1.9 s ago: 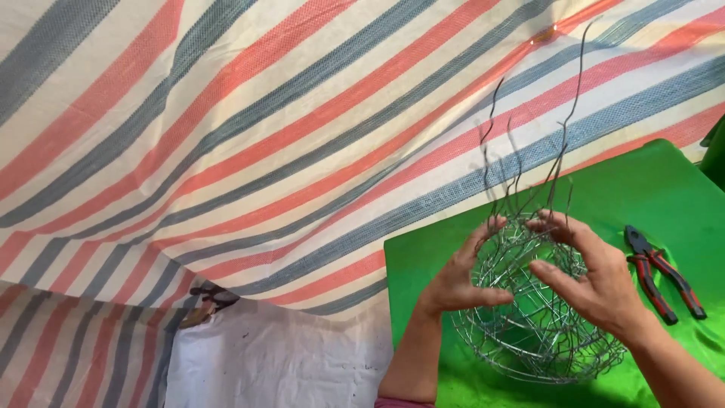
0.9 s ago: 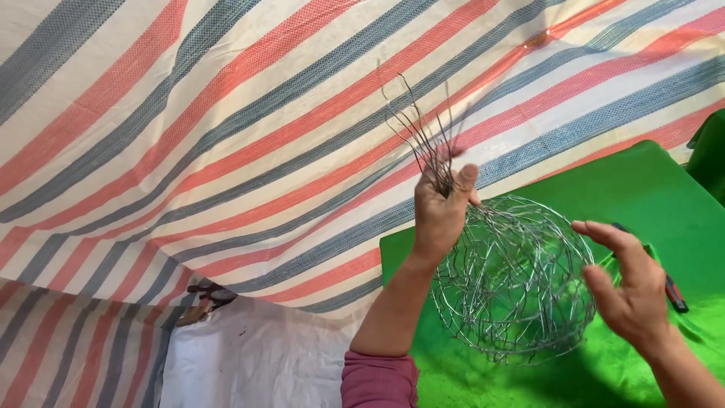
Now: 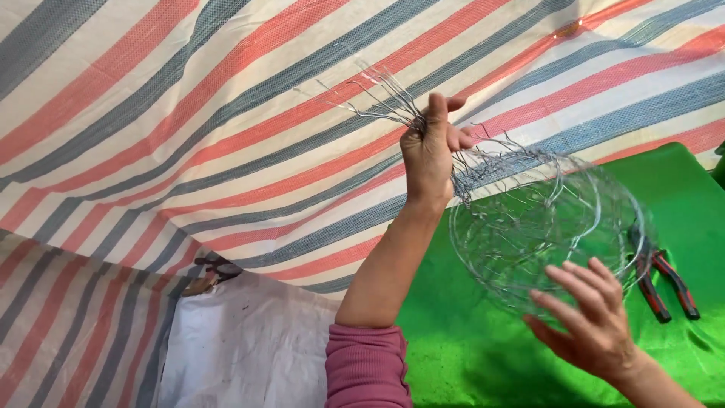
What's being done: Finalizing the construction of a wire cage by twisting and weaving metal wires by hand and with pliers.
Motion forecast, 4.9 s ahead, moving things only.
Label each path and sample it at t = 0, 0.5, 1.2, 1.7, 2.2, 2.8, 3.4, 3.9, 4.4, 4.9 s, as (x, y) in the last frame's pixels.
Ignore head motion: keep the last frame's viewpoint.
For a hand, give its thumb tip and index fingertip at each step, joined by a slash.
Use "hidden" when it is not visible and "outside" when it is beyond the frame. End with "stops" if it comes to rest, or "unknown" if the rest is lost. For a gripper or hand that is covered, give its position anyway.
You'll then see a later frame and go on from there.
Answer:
silver wire cage: (544, 227) (532, 224) (497, 237) (483, 255) (484, 258) (483, 257) (486, 259) (507, 258) (521, 268) (521, 258)
left hand: (433, 101)/(455, 142) (498, 125)/(513, 158) (538, 94)/(525, 117) (486, 139)/(479, 139) (420, 205)/(363, 142) (454, 241)/(474, 172) (485, 202)/(496, 201) (485, 181)/(490, 189) (534, 221)/(542, 204) (493, 169)/(507, 184)
right hand: (522, 319)/(536, 293) (603, 256)/(619, 218) (539, 300)/(551, 263) (516, 304)/(517, 272) (515, 309)/(512, 275) (489, 302)/(503, 242) (486, 296)/(496, 242) (523, 290)/(547, 230) (525, 303)/(539, 241) (554, 300)/(597, 240)

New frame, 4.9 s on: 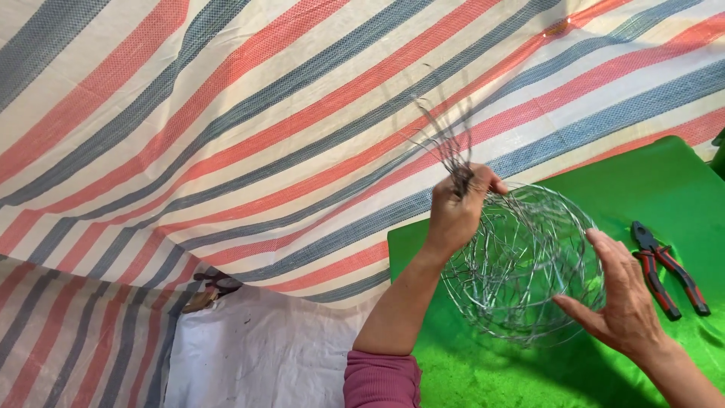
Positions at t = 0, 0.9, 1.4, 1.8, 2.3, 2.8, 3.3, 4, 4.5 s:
silver wire cage: (521, 261) (545, 250) (537, 243) (533, 244) (535, 242) (534, 242) (531, 240) (536, 233) (543, 230)
left hand: (488, 172)/(503, 186) (505, 230)/(471, 155) (495, 298)/(482, 287) (514, 303)/(508, 300) (521, 297)/(516, 297) (522, 296)/(516, 297) (518, 290)/(514, 292) (531, 287)/(521, 274) (498, 277)/(472, 246)
right hand: (557, 301)/(597, 239) (591, 299)/(616, 253) (566, 312)/(577, 288) (547, 313)/(560, 288) (557, 287)/(568, 278) (553, 293)/(568, 275) (557, 300)/(583, 272) (559, 284)/(574, 271) (578, 279)/(592, 265)

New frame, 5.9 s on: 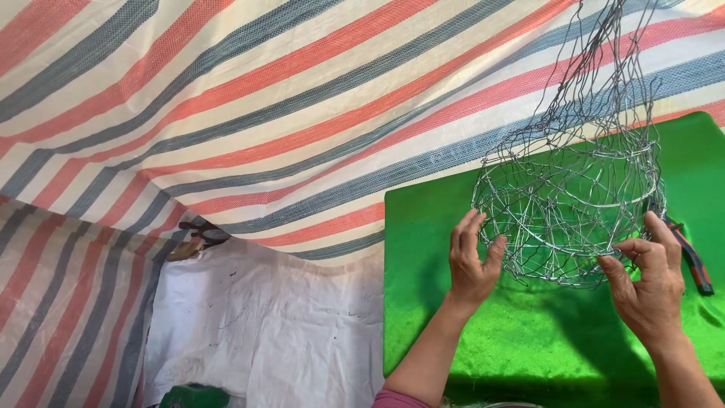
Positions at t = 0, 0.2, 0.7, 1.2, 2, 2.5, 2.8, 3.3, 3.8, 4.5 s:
silver wire cage: (568, 199) (568, 202) (568, 200) (571, 197) (570, 201) (568, 201) (557, 210) stops
left hand: (501, 239)/(483, 215) (529, 256)/(513, 238) (524, 246)/(509, 237) (520, 249)/(513, 238) (544, 262)/(514, 238) (530, 258)/(509, 238) (543, 248)/(521, 231) (528, 242)/(520, 230) (543, 252)/(526, 235) (555, 277)/(542, 259)
right hand: (603, 261)/(619, 247) (605, 258)/(623, 246) (606, 260)/(622, 247) (602, 260)/(619, 249) (598, 264)/(615, 250) (588, 267)/(604, 251) (569, 275)/(584, 259) (573, 276)/(584, 260) (576, 277)/(576, 260) (560, 281)/(575, 250)

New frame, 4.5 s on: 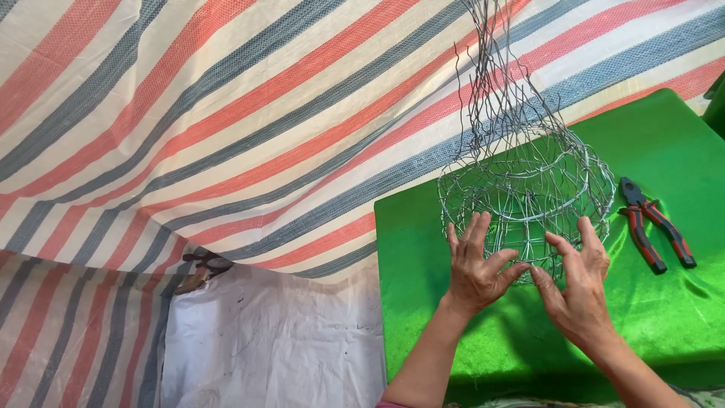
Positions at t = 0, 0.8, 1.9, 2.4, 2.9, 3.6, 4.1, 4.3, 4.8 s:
silver wire cage: (526, 204) (528, 204) (530, 207) (530, 208) (530, 207) (527, 207) (521, 209) (516, 200) (514, 189)
left hand: (528, 267)/(515, 251) (530, 266)/(517, 259) (531, 271)/(519, 262) (532, 273)/(518, 267) (531, 275)/(518, 267) (473, 264)/(472, 252) (436, 201)/(446, 178) (432, 195)/(444, 178) (442, 206)/(436, 175)
right hand: (534, 270)/(544, 239) (544, 268)/(555, 234) (544, 273)/(549, 240) (574, 219)/(583, 196) (569, 224)/(577, 202) (575, 249)/(608, 214) (577, 243)/(592, 215) (582, 220)/(583, 193) (601, 181)/(604, 145)

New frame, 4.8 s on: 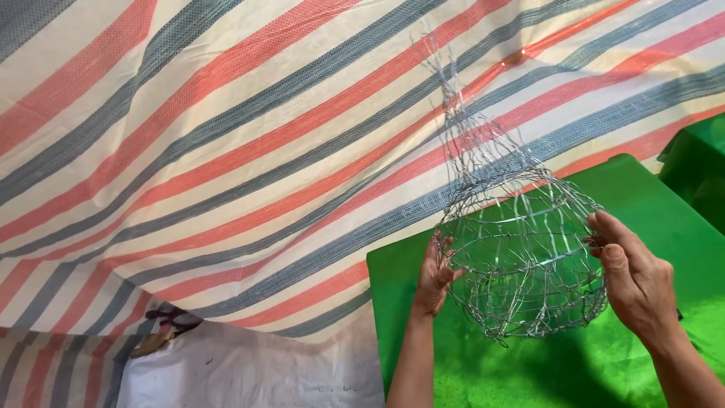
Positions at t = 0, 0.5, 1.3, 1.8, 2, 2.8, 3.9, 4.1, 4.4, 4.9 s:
silver wire cage: (521, 249) (511, 250) (496, 249) (509, 250) (520, 256) (539, 266) (536, 261) (535, 260) (538, 271) (538, 283)
left hand: (451, 265)/(437, 232) (426, 258)/(440, 240) (422, 261)/(453, 244) (439, 278)/(425, 248) (466, 282)/(442, 253) (502, 318)/(447, 270) (460, 269)/(452, 250) (465, 243)/(466, 226) (462, 271)/(469, 258) (474, 322)/(482, 304)
right hand: (609, 247)/(602, 212) (602, 243)/(609, 211) (555, 289)/(556, 248) (590, 304)/(597, 268) (597, 313)/(600, 274) (614, 325)/(605, 289) (595, 312)/(614, 274) (599, 302)/(611, 269) (621, 273)/(617, 241) (608, 265)/(598, 234)

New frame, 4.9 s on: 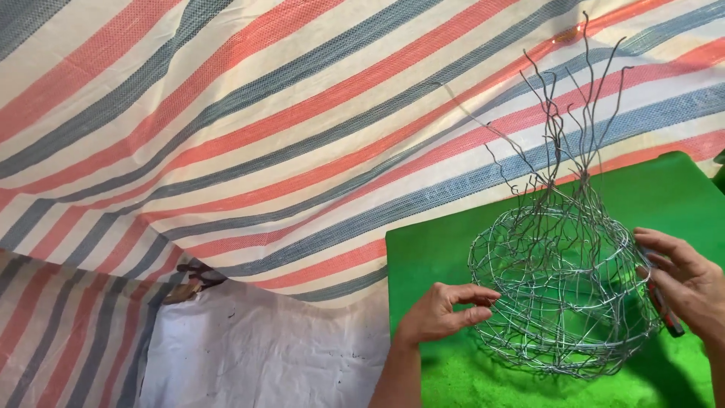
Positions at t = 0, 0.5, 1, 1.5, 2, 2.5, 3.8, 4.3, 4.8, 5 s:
silver wire cage: (562, 283) (574, 294) (569, 293) (565, 292) (557, 295) (541, 285) (518, 284) stops
left hand: (489, 315)/(499, 298) (529, 266)/(488, 167) (580, 218)/(521, 130) (570, 203)/(567, 189) (571, 188)/(575, 197) (523, 170)/(527, 163) (492, 157)/(504, 173) (492, 156)/(503, 173) (486, 161)/(497, 177) (487, 162)/(497, 175)
right hand: (643, 272)/(637, 238) (625, 263)/(665, 181) (542, 269)/(571, 203) (548, 271)/(567, 211) (551, 269)/(584, 200) (563, 244)/(589, 184) (471, 99)/(462, 103) (430, 85)/(426, 60) (440, 63)/(437, 63) (454, 50)/(444, 55)

